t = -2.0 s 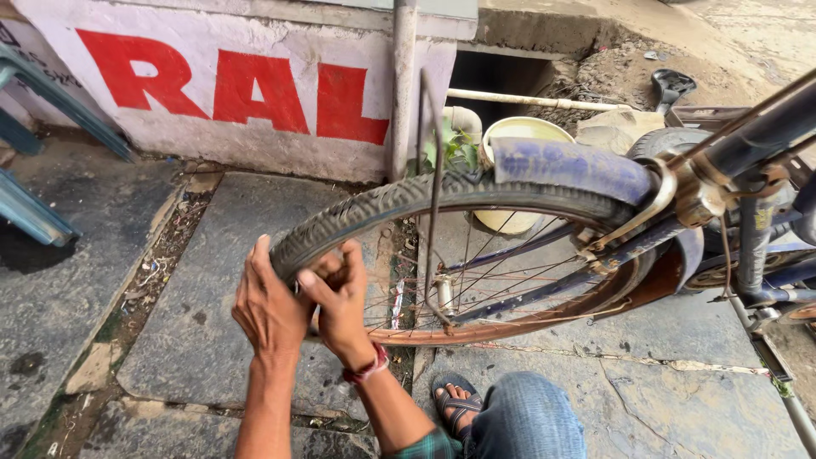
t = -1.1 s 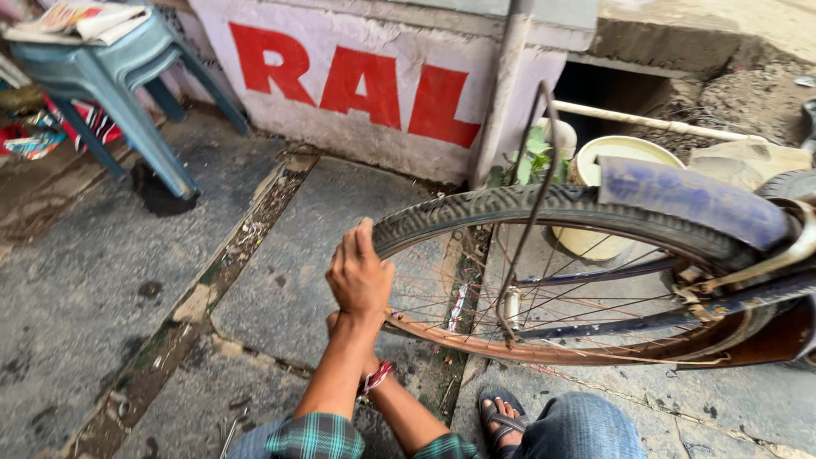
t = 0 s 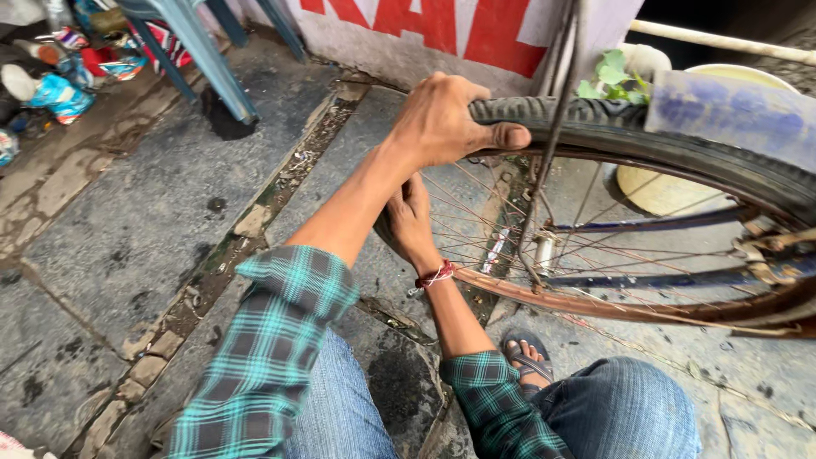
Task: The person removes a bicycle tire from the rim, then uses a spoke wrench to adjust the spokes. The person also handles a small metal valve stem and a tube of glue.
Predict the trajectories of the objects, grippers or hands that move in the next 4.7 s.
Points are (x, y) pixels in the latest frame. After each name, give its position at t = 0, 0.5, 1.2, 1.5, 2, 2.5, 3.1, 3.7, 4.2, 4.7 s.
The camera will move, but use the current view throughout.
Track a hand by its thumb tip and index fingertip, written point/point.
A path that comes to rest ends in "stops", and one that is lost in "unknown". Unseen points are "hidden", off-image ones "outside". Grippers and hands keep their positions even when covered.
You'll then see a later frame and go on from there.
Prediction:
bicycle wheel with rusty rim and black tire: (580, 223) (561, 218) (543, 227) (542, 228) (530, 230) (525, 223) (527, 227) (524, 236) (526, 228) (530, 226)
left hand: (520, 147)/(464, 133) (516, 154)/(470, 136) (382, 206)/(350, 175) (377, 209)/(355, 183) (375, 210)/(352, 185) (385, 201)/(359, 170) (385, 204)/(358, 178) (384, 207)/(356, 179) (398, 198)/(362, 172) (400, 174)/(390, 179)
right hand: (386, 177)/(385, 161) (365, 165)/(386, 148) (360, 253)/(387, 228) (371, 234)/(387, 228) (371, 236)/(383, 239) (368, 244)/(371, 229) (363, 239)/(378, 229) (369, 229)/(380, 227) (366, 227)/(377, 230) (370, 225)/(381, 198)

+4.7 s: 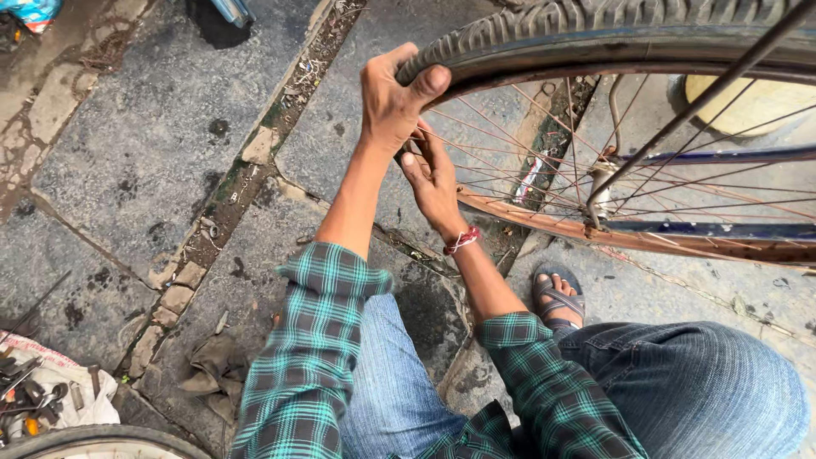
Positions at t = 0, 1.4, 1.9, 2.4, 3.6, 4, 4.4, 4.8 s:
thin metal tire lever: hidden hidden hidden hidden hidden hidden (290, 299) (339, 261)
dark gray rubber sheet: hidden (290, 353) (289, 352) (289, 340) (320, 388) (316, 386) (307, 387) (284, 388)
brass-handled scissors: hidden (312, 347) (312, 347) (321, 329) (365, 402) (354, 405) (348, 397) (296, 363)
left hand: (445, 75)/(427, 84) (262, 405)/(258, 406) (269, 408)/(267, 411) (352, 351)/(285, 338) (361, 425)/(319, 392) (354, 419)/(318, 392) (349, 406)/(308, 395) (311, 382)/(270, 394)

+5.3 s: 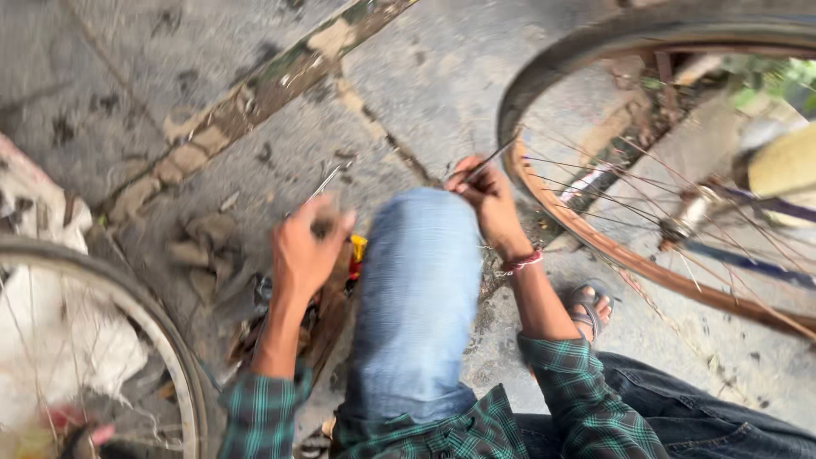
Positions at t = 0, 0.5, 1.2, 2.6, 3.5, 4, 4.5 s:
bicycle wheel with rusty rim and black tire: (682, 185) (747, 187) (743, 155) (730, 161) (729, 152) (744, 152) outside
thin metal tire lever: (485, 162) (546, 116) hidden (485, 138) (463, 97) (465, 175) (552, 187)
left hand: (357, 217)/(333, 192) (666, 55)/(640, 14) (672, 39)/(603, 35) (617, 45)/(581, 59) (613, 54)/(573, 64) (617, 54)/(581, 50) outside
right hand: (455, 185)/(456, 170) (552, 144)/(548, 115) (470, 68)/(449, 56) (478, 141)/(472, 143) (481, 56)/(450, 44) (459, 174)/(463, 183) (545, 181)/(541, 201)

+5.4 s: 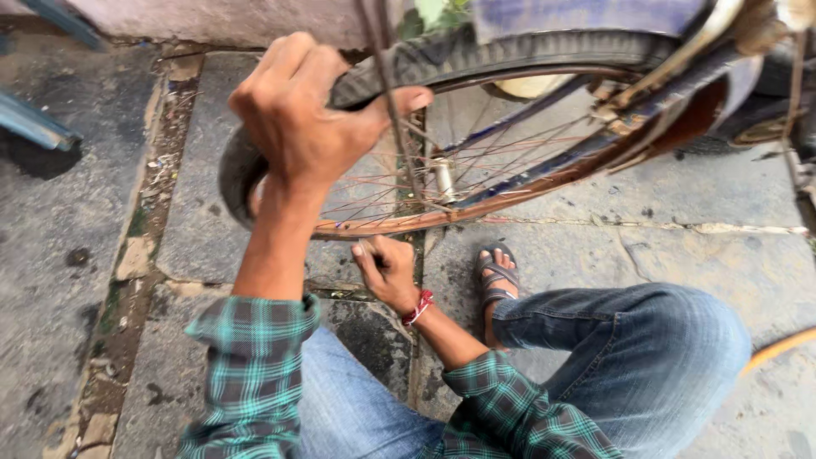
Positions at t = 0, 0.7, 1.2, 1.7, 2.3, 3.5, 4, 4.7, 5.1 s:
bicycle wheel with rusty rim and black tire: (453, 140) (443, 134) (470, 125) (472, 135) (445, 130) (451, 132) (447, 132) stops
thin metal tire lever: (371, 251) (450, 229) (429, 211) (420, 228) (319, 205) (266, 180) (283, 181) (305, 181) hidden
left hand: (435, 96)/(336, 96) (265, 186)/(258, 179) (381, 87)/(324, 46) (355, 99)/(296, 92) (327, 105)/(308, 90) (350, 84)/(312, 99) (351, 85)/(298, 100) (304, 103)/(295, 104) (314, 106)/(289, 118)
right hand: (358, 245)/(367, 253) (448, 191)/(438, 202) (425, 187)/(420, 191) (411, 193)/(413, 197) (317, 213)/(314, 211) (244, 190)/(253, 188) (204, 101)/(160, 124) (307, 186)/(308, 182) (309, 177)/(316, 168)

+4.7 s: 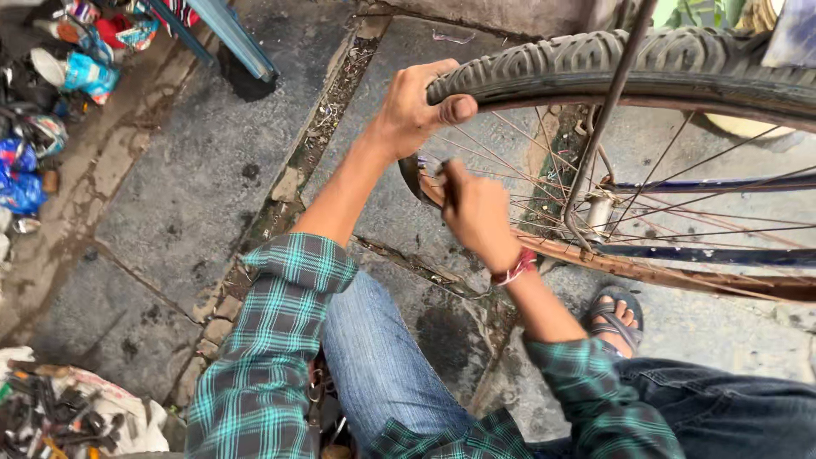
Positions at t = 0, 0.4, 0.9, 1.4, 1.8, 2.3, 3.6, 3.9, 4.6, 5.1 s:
bicycle wheel with rusty rim and black tire: (612, 172) (616, 176) (605, 182) (617, 182) (607, 184) (600, 179) (596, 177) (592, 178) (588, 182) (601, 181)
thin metal tire lever: (440, 176) hidden hidden hidden hidden hidden hidden hidden hidden (418, 180)
left hand: (471, 111)/(459, 102) (480, 114)/(448, 113) (478, 115)/(458, 112) (474, 111)/(456, 114) (474, 112)/(454, 111) (484, 100)/(450, 105) (483, 114)/(453, 115) (485, 115)/(446, 120) (448, 134)/(439, 120) (427, 132)/(421, 130)
right hand: (440, 181)/(442, 177) (445, 172)/(455, 166) (420, 177)/(432, 175) (398, 166)/(401, 182) (386, 158)/(379, 164) (379, 100)/(358, 134) (436, 200)/(436, 190) (384, 188)/(378, 193) (327, 214)/(327, 201) (428, 193)/(429, 188)

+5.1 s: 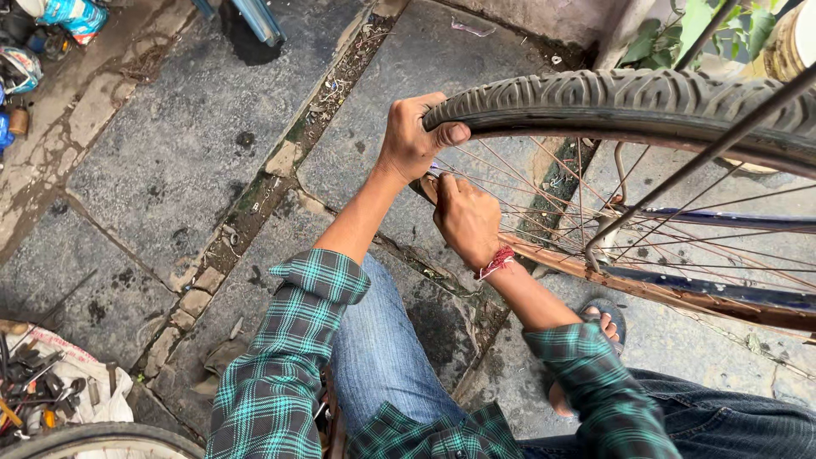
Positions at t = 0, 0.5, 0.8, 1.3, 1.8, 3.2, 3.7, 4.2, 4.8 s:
bicycle wheel with rusty rim and black tire: (625, 204) (610, 209) (610, 201) (615, 205) (608, 210) (479, 265) stops
thin metal tire lever: (433, 177) (418, 192) hidden hidden hidden (473, 234) (371, 326) hidden hidden
flat brown wooden block: hidden hidden hidden hidden hidden hidden (341, 369) (345, 353) (352, 361)
left hand: (463, 135)/(448, 129) (465, 142)/(453, 138) (468, 127)/(450, 128) (472, 124)/(454, 127) (486, 128)/(457, 109) (394, 136)/(401, 137) (309, 337)/(315, 330) (360, 364)/(351, 366) (327, 392)/(319, 391)
right hand: (443, 192)/(444, 187) (410, 182)/(411, 189) (408, 163)/(402, 162) (372, 134)/(366, 140) (369, 128)/(363, 142) (443, 215)/(455, 216) (355, 333)/(338, 309) (393, 274)/(399, 273) (448, 217)/(450, 212)

